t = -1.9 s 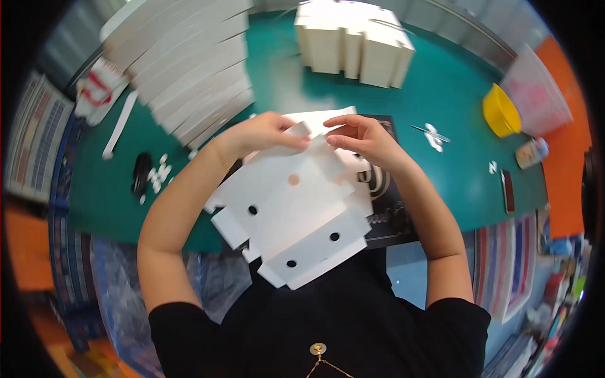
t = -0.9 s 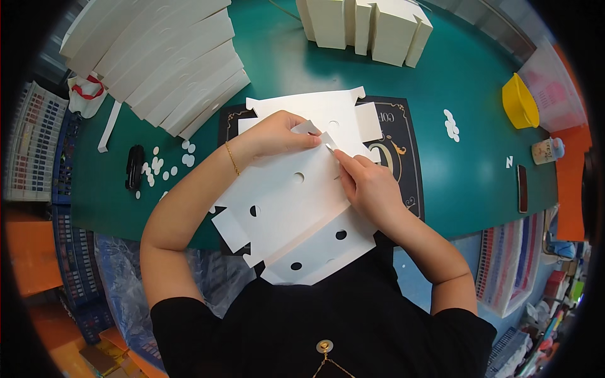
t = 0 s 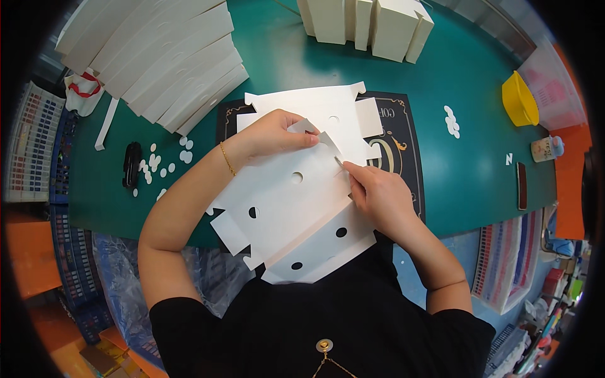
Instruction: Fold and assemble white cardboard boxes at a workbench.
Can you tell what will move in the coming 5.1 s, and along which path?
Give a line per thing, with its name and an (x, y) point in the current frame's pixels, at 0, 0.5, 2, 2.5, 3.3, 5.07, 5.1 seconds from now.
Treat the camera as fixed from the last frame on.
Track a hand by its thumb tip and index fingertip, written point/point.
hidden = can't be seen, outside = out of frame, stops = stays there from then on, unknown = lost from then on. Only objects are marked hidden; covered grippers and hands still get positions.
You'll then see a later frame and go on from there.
white cardboard box blank with round holes: (294, 202) (293, 203) (316, 173) (331, 167) (329, 169) stops
thin metal screwdriver-like tool: (340, 163) (340, 165) hidden (379, 123) (254, 140) (257, 154) (257, 154)
left hand: (317, 141)/(316, 140) (318, 145)/(320, 143) (277, 123)/(274, 90) (266, 149)/(264, 133) (267, 149)/(265, 132) (267, 158)/(267, 140) (267, 158)/(268, 140)
right hand: (353, 181)/(348, 169) (355, 177)/(347, 166) (394, 139)/(390, 135) (386, 134)/(385, 113) (299, 144)/(282, 135) (305, 163)/(285, 151) (306, 163)/(285, 152)

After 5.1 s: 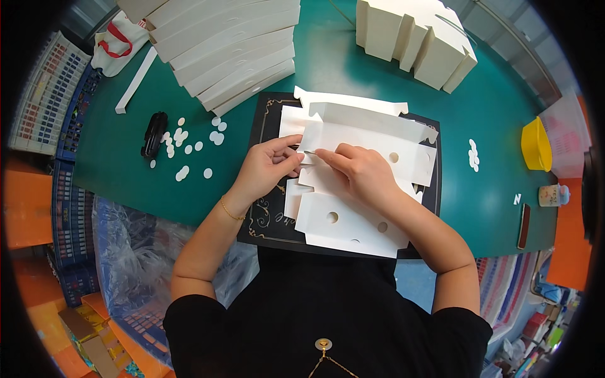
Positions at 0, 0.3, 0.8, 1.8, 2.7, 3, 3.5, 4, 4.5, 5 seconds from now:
white cardboard box blank with round holes: (357, 181) (361, 184) (354, 180) (361, 163) (353, 184) (354, 180) (355, 182) (356, 188) stops
thin metal screwdriver-like tool: (312, 152) (327, 156) (463, 162) stops
left hand: (301, 156)/(303, 138) (299, 156)/(298, 134) (325, 249)/(340, 230) (350, 157)/(350, 148) (342, 166)/(342, 157) (343, 159)/(342, 152) (346, 159)/(337, 155) (346, 180)/(343, 163) (335, 213)/(345, 205) (337, 205)/(347, 196)
right hand: (337, 168)/(321, 153) (351, 159)/(335, 148) (450, 147)/(452, 134) (387, 140)/(384, 135) (372, 156)/(369, 150) (371, 162)/(368, 156) (367, 164)/(364, 159) (367, 164)/(364, 162) (370, 167)/(364, 163) (373, 170)/(362, 159)

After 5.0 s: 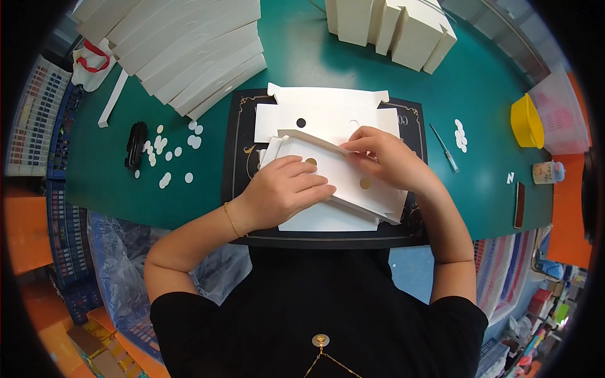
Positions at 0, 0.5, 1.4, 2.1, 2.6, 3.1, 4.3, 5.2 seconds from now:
white cardboard box blank with round holes: (338, 176) (332, 184) (334, 199) (332, 204) (323, 200) (344, 99) (349, 180) (347, 170)
left hand: (318, 198)/(327, 188) (315, 202)/(331, 166) (313, 215)/(326, 167) (301, 222)/(326, 181) (306, 222)/(321, 174) (334, 167)/(278, 111) (304, 160)/(306, 123) (351, 180)/(326, 145)
right hand: (353, 158)/(341, 148) (352, 171)/(342, 150) (364, 192)/(355, 177) (358, 192)/(355, 184) (350, 181)/(353, 175) (367, 148)/(406, 89) (394, 159)/(392, 131) (400, 166)/(391, 133)

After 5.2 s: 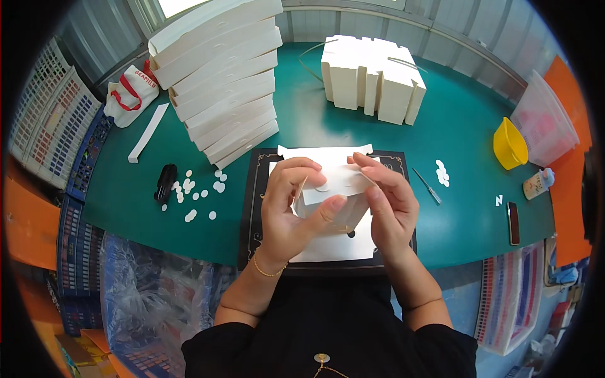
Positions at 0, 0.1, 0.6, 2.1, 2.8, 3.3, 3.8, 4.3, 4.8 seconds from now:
white cardboard box blank with round holes: (335, 197) (333, 197) (333, 196) (325, 201) (333, 205) (322, 200) (326, 189) (321, 196) (323, 202)
left hand: (338, 204)/(320, 180) (335, 200)/(317, 171) (333, 200)/(320, 168) (314, 224)/(320, 207) (338, 223)/(335, 208) (314, 206)/(306, 195) (246, 191)/(242, 177) (296, 195)/(287, 162) (295, 192)/(302, 166)
right hand: (372, 191)/(363, 169) (362, 199)/(357, 179) (363, 210)/(358, 195) (340, 213)/(332, 179) (346, 216)/(361, 155) (350, 225)/(361, 146) (367, 178)/(383, 139) (355, 190)/(369, 134) (337, 193)/(332, 167)

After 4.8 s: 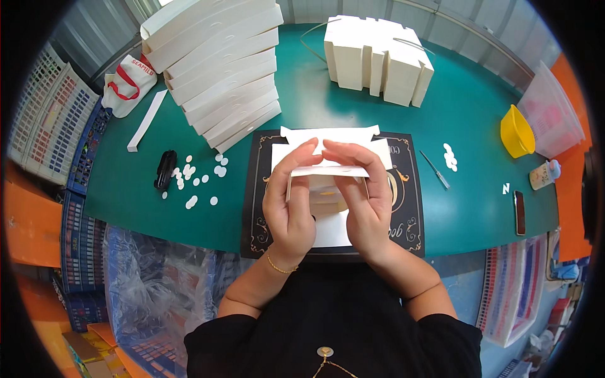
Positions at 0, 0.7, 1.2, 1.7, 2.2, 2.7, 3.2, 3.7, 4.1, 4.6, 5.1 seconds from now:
white cardboard box blank with round holes: (327, 184) (319, 183) (320, 175) (320, 175) (318, 173) (319, 174) (318, 175) (321, 177) (321, 178) (325, 177) (321, 181)
left hand: (297, 175)/(304, 146) (311, 188)/(297, 172) (323, 179)/(302, 154) (326, 179)/(305, 154) (320, 169)/(300, 146) (319, 167)/(304, 145) (321, 174)/(306, 144) (319, 171)/(309, 145) (325, 171)/(312, 146) (331, 182)/(318, 151) (303, 208)/(300, 194)
right hand: (342, 174)/(336, 147) (359, 191)/(330, 168) (337, 179)/(339, 141) (346, 170)/(344, 149) (350, 174)/(342, 163) (355, 167)/(352, 152) (352, 186)/(343, 175) (354, 186)/(347, 173) (356, 192)/(349, 181) (344, 192)/(345, 173) (341, 190)/(344, 174)

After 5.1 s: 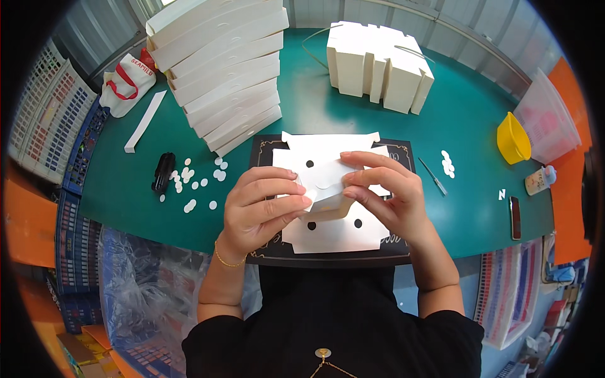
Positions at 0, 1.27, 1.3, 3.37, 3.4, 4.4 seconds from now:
white cardboard box blank with round holes: (327, 187) (328, 197) (328, 196) outside outside outside
left hand: (308, 213)/(306, 199) (292, 210)/(321, 185) (290, 209)/(320, 185) (144, 19)/outside (145, 15)/outside outside/(129, 0)
right hand: (346, 196)/(349, 180) (340, 205)/(343, 157) (340, 204)/(342, 156) (410, 145)/(395, 135) (411, 137)/(395, 127) outside

